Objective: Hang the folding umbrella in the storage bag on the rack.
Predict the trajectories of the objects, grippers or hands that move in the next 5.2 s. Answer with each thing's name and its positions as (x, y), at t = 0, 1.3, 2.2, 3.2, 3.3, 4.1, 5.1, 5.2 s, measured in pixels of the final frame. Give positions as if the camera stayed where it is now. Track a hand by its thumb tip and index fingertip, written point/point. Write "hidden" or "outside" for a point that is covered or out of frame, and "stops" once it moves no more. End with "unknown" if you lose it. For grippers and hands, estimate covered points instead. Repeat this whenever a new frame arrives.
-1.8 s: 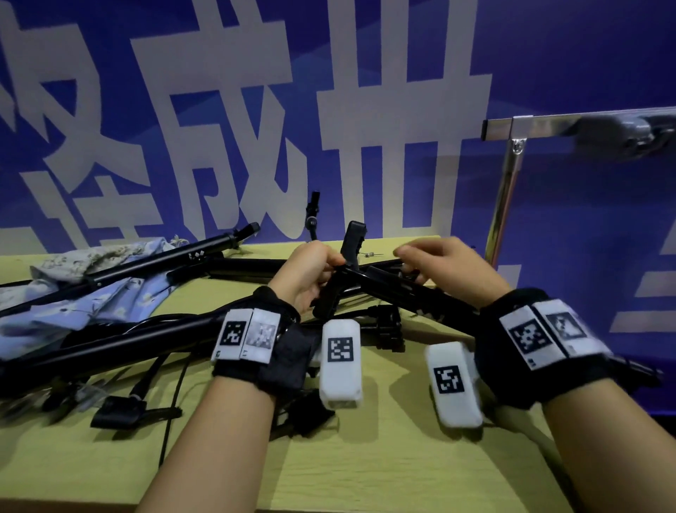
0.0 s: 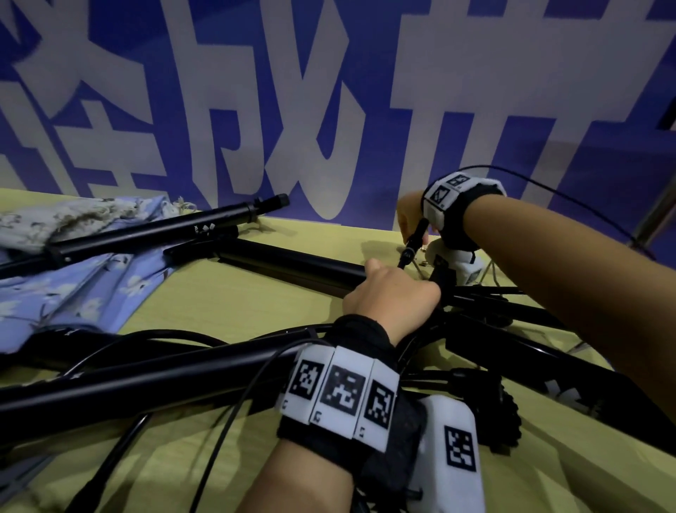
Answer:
black folded umbrella-like stand: (576, 386) (566, 418) (550, 427) (547, 432) (547, 433) (547, 431) (538, 433) (540, 435)
left hand: (420, 286)/(404, 290) (392, 197)/(387, 230) (418, 291)/(413, 271) (422, 296)/(422, 272) (423, 295)/(422, 268) (427, 303)/(432, 280) (421, 294)/(432, 285) (416, 290)/(426, 284)
right hand: (411, 245)/(416, 245) (503, 305)/(482, 302) (475, 290)/(469, 304) (465, 297)/(467, 312) (461, 299)/(465, 315) (435, 323)/(420, 317) (433, 322)/(419, 322) (432, 330)/(420, 315)

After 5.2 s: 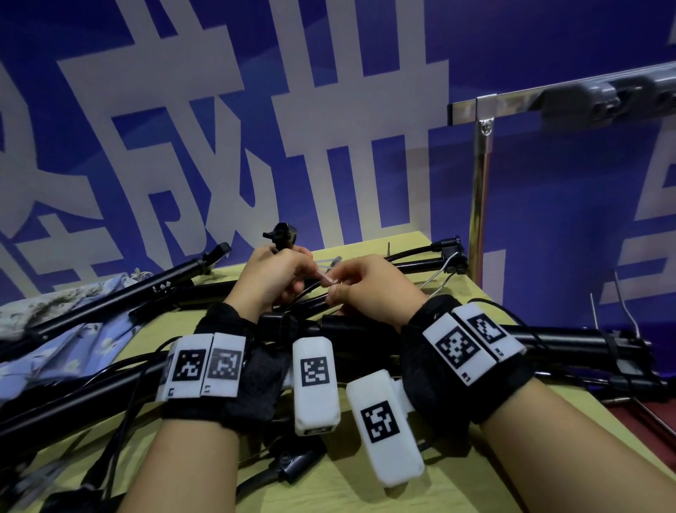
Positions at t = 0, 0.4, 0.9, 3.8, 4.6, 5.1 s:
black folded umbrella-like stand: (417, 338) (422, 338) (432, 360) (273, 289) (304, 246) (426, 179)
light blue floral drawstring bag: (74, 344) (74, 344) (74, 344) (69, 263) (113, 201) (242, 165)
left hand: (312, 269)/(312, 261) (278, 270)/(281, 276) (266, 313)/(271, 310) outside outside outside
right hand: (327, 292)/(319, 285) (344, 285)/(335, 285) (352, 349)/(340, 332) (224, 293)/(242, 278) (260, 238)/(271, 235) (377, 168)/(396, 164)

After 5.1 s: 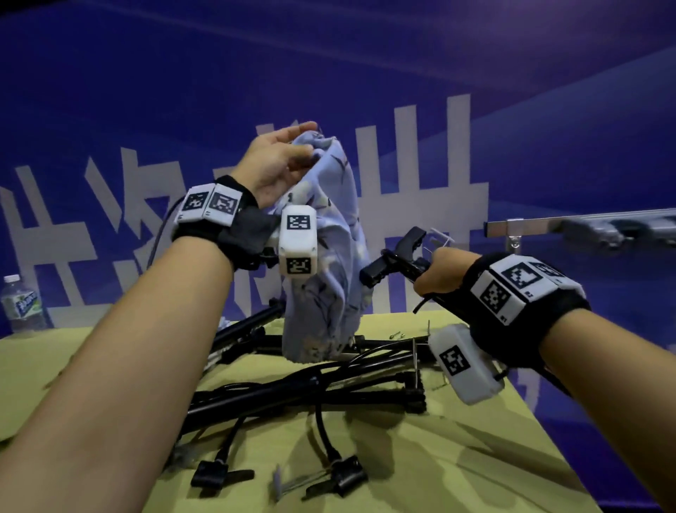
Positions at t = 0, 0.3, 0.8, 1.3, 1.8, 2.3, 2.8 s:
black folded umbrella-like stand: (454, 298) (512, 310) (521, 350) (542, 365) (535, 355) (477, 318) (461, 312)
light blue floral drawstring bag: (325, 254) (358, 271) (398, 373) (304, 360) (383, 334) (356, 318) (365, 320)
left hand: (312, 151)/(316, 131) (266, 176)/(271, 167) (409, 336)/(400, 335) (413, 380)/(409, 364) (398, 289)/(398, 299) (352, 280)/(384, 245) (369, 280)/(393, 216)
right hand: (423, 285)/(435, 287) (476, 294)/(493, 298) (481, 328)/(492, 329) (501, 345)/(511, 339) (501, 336)/(513, 334) (432, 297)/(443, 294) (412, 290)/(425, 281)

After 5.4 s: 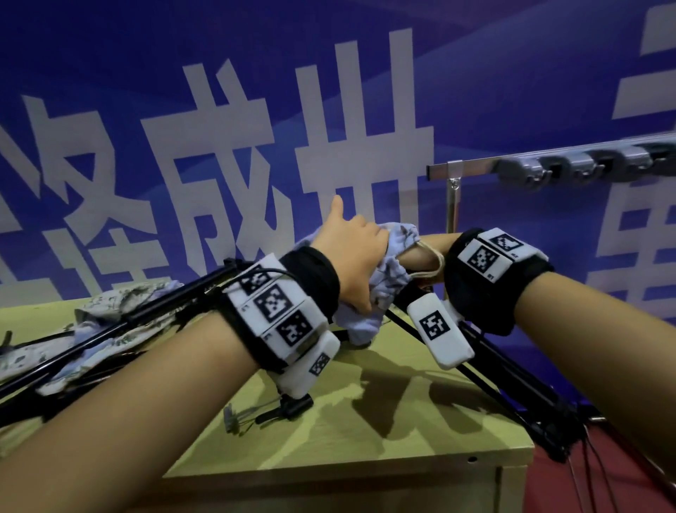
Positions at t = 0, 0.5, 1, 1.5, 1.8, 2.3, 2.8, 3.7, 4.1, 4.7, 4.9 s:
black folded umbrella-like stand: hidden (481, 352) (441, 289) (446, 154) (451, 61) outside outside (637, 258) (634, 299) (545, 339) (578, 347)
light blue floral drawstring bag: (375, 286) (387, 292) (378, 265) (344, 193) (361, 213) (511, 224) (644, 319) (588, 361) (585, 384) (575, 449) (576, 446)
left hand: (378, 303)/(375, 247) (385, 292)/(367, 272) (373, 237)/(363, 219) (361, 166)/(329, 144) (396, 124)/(370, 124) (536, 128)/(521, 128) (626, 235)/(618, 233) (519, 292)/(535, 292) (511, 294)/(521, 297) (506, 298)/(524, 297) (517, 288)/(529, 296)

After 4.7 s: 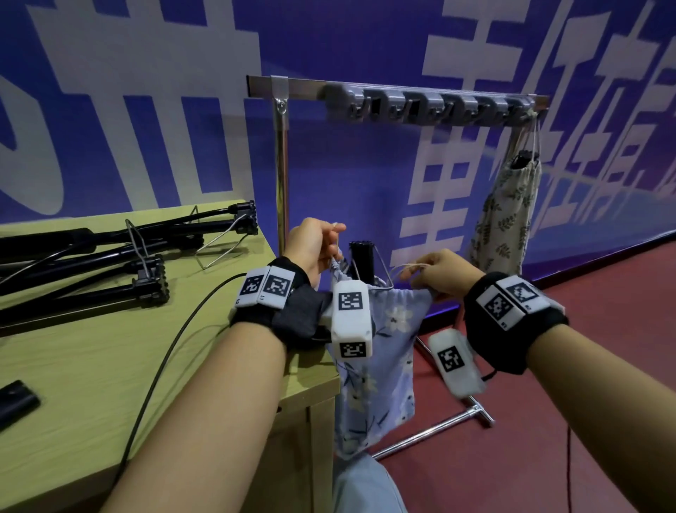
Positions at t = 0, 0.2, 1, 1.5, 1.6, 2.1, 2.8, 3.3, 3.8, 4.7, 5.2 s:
black folded umbrella-like stand: (363, 270) (388, 273) (411, 279) (393, 286) (391, 288) (385, 272) (396, 288) (396, 287) (393, 289) (384, 271) (386, 264)
light blue floral drawstring bag: (382, 365) (383, 362) (384, 333) (376, 325) (377, 329) (378, 340) (382, 340) (384, 350) (382, 348) (374, 311) (369, 321)
left hand: (330, 232)/(345, 229) (339, 220)/(348, 226) (351, 224)/(360, 221) (349, 241)/(361, 217) (338, 251)/(357, 224) (341, 206)/(357, 223) (339, 256)/(354, 251) (356, 234)/(368, 227) (349, 246)/(366, 227) (356, 250)/(341, 183) (335, 248)/(319, 177)
right hand: (415, 281)/(404, 283) (420, 257)/(420, 257) (427, 244)/(421, 217) (410, 233)/(399, 226) (406, 247)/(394, 225) (408, 214)/(394, 214) (429, 235)/(408, 257) (416, 229)/(398, 260) (402, 235)/(390, 254) (376, 258)/(380, 192) (372, 270)/(369, 262)

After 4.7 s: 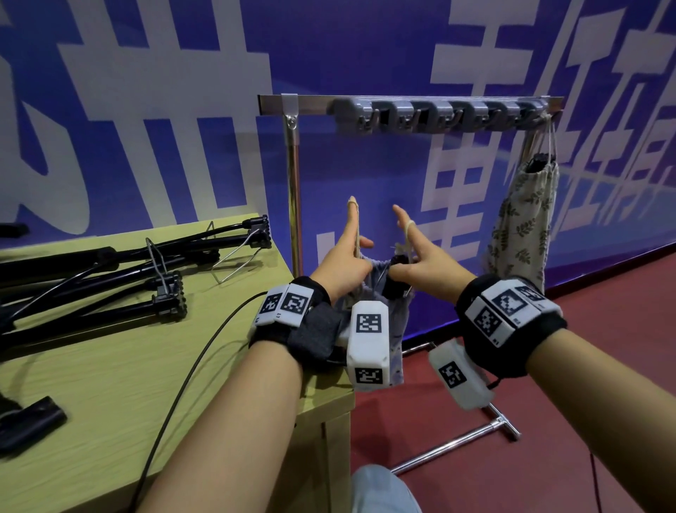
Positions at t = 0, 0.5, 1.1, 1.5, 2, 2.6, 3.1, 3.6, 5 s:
black folded umbrella-like stand: (397, 281) (399, 275) (414, 283) (398, 278) (391, 289) (370, 296) (384, 300) (447, 245) (510, 168)
light blue floral drawstring bag: (389, 323) (384, 333) (395, 340) (394, 362) (401, 343) (390, 389) (393, 361) (449, 320) (505, 217)
left hand: (369, 261)/(352, 196) (348, 260)/(330, 190) (371, 275)/(367, 196) (368, 270)/(342, 201) (367, 263)/(383, 248) (384, 259)/(389, 262) (391, 266)/(393, 257) (445, 198)/(460, 187) (532, 120)/(531, 112)
right hand: (389, 269)/(391, 203) (386, 281)/(382, 273) (398, 268)/(406, 266) (390, 263)/(391, 234) (420, 260)/(396, 250) (391, 242)/(381, 256) (393, 286)/(374, 284) (467, 210)/(459, 216) (516, 145)/(513, 146)

